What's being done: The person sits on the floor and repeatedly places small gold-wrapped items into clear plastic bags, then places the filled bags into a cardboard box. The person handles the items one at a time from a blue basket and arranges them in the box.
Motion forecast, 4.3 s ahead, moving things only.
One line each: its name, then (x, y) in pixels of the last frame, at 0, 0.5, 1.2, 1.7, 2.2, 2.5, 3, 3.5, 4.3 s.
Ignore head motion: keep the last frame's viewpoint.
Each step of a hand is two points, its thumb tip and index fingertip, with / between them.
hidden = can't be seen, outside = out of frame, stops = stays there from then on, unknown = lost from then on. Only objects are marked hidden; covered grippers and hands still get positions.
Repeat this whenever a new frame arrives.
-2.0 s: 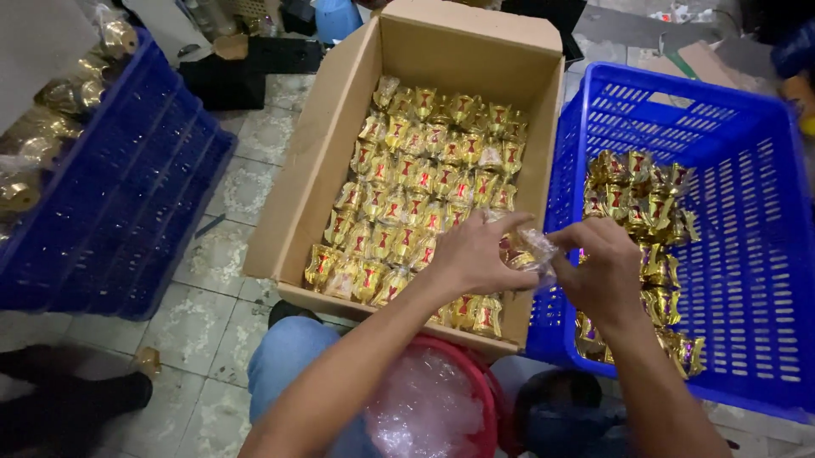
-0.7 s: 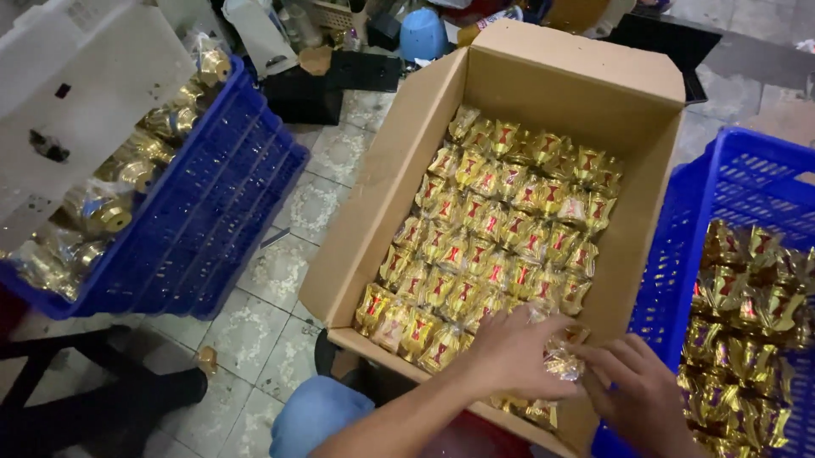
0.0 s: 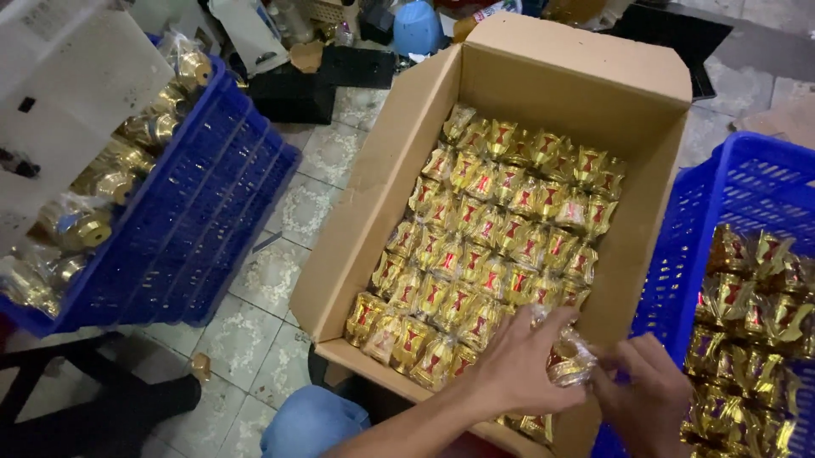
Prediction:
gold trophy piece in clear plastic bag: (568, 356) (583, 358) (574, 325) (571, 344) (590, 360) (591, 365) (575, 344) (581, 377) (594, 367)
left hand: (580, 395)/(575, 309) (599, 407)/(597, 317) (599, 376)/(556, 273) (593, 397)/(569, 291) (619, 428)/(593, 293) (619, 428)/(604, 315) (606, 411)/(586, 296) (593, 433)/(617, 317) (612, 426)/(611, 347)
right hand: (602, 356)/(603, 366) (612, 353)/(609, 340) (604, 348)/(606, 346) (611, 349)/(597, 334) (623, 358)/(605, 339) (641, 357)/(637, 325) (618, 350)/(614, 332) (624, 358)/(615, 364) (625, 348)/(620, 359)

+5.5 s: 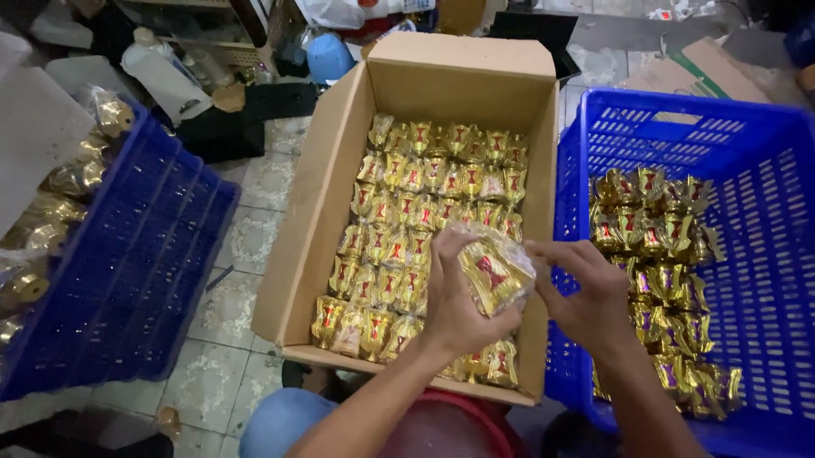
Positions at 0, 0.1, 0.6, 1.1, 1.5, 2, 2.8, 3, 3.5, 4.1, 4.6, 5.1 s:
gold trophy piece in clear plastic bag: (494, 271) (505, 284) (507, 278) (505, 285) (495, 288) (478, 286) (472, 265) (474, 265) (499, 268) (509, 280) (506, 279) (486, 264)
left hand: (516, 307)/(479, 239) (521, 315)/(490, 245) (528, 310)/(494, 244) (524, 317)/(490, 237) (521, 324)/(475, 239) (509, 326)/(445, 250) (507, 312)/(435, 229) (511, 301)/(440, 223) (525, 299)/(479, 222) (531, 310)/(502, 236) (523, 320)/(498, 241) (512, 294)/(467, 231)
right hand: (538, 269)/(530, 259) (542, 273)/(536, 271) (546, 265)/(553, 260) (550, 276)/(520, 251) (537, 280)/(508, 257) (517, 276)/(511, 246) (516, 264)/(514, 249) (511, 263)/(511, 239) (538, 272)/(521, 245) (556, 282)/(519, 252) (546, 286)/(510, 242) (513, 274)/(511, 251)

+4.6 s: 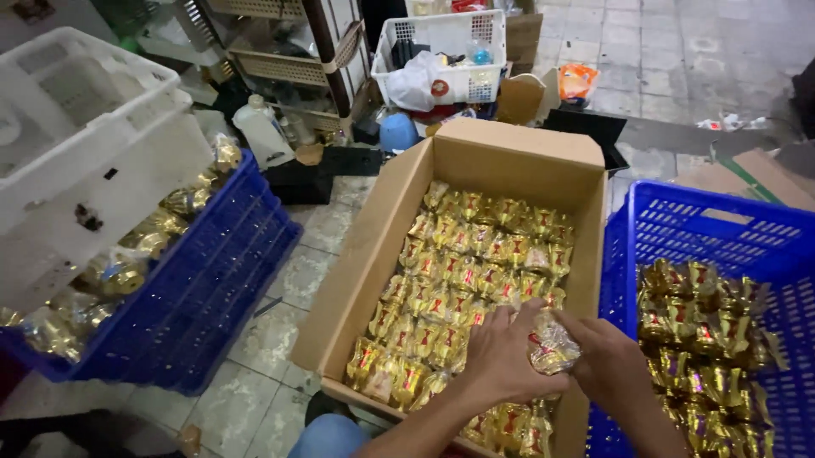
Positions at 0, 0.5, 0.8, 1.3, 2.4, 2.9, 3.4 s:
gold trophy piece in clear plastic bag: (549, 343) (531, 325) (520, 322) (526, 318) (532, 332) (543, 325) (538, 319)
left hand: (567, 380)/(545, 302) (558, 352)/(517, 289) (553, 346)/(508, 280) (556, 347)/(514, 278) (563, 365)/(523, 292) (568, 356)/(528, 281) (542, 336)/(505, 265)
right hand: (588, 361)/(554, 310) (556, 341)/(555, 318) (543, 338)/(540, 340) (555, 334)/(551, 317) (564, 336)/(542, 318) (587, 334)/(563, 309) (590, 341)/(581, 326)

